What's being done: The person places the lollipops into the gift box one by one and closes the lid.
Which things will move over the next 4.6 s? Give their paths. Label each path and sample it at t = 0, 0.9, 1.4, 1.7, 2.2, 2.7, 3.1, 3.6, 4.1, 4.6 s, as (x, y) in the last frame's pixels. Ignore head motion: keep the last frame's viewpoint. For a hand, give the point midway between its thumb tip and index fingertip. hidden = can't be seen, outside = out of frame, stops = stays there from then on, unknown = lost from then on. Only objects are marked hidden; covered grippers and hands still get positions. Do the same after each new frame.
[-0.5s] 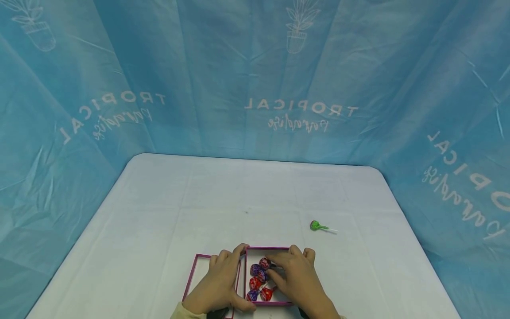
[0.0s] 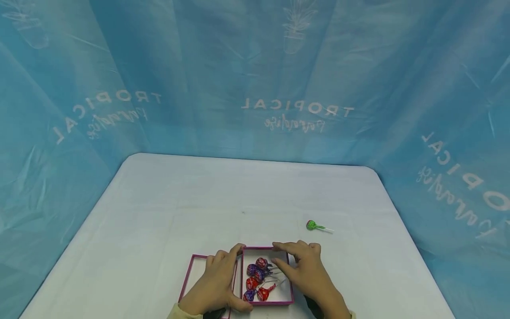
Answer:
right hand: (273, 255) (319, 224) (317, 225) (316, 227) (315, 227) (316, 227) (313, 226) (314, 225) (313, 226) (309, 226)

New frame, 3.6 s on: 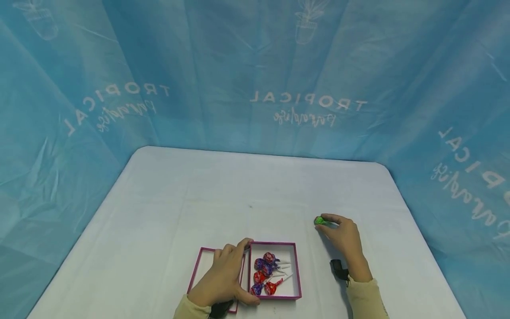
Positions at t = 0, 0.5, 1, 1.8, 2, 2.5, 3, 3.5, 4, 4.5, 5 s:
green wrapped lollipop: (321, 222) (321, 222) (318, 221) (297, 232) (286, 242) (274, 258) (263, 266) stops
right hand: (322, 222) (322, 223) (318, 223) (295, 235) (284, 244) (271, 260) (263, 268) (261, 274) stops

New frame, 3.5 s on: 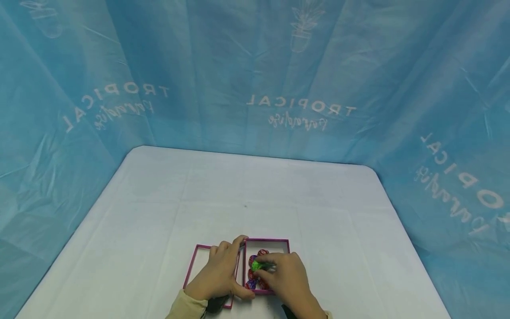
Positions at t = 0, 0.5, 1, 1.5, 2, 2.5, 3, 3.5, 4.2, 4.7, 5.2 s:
magenta gift box lid: (213, 276) (213, 276) (213, 276) (213, 276) (213, 276) (213, 276) (209, 275) (209, 273) (228, 263) (255, 260) (260, 257)
left hand: (252, 264) (252, 265) (252, 265) (250, 262) (207, 260) (207, 269) (204, 273) (201, 270) (217, 257) (236, 263) (244, 256)
right hand: (256, 269) (256, 271) (257, 271) (256, 267) (225, 269) (219, 273) (221, 279) (220, 275) (249, 255) (273, 252) (286, 237)

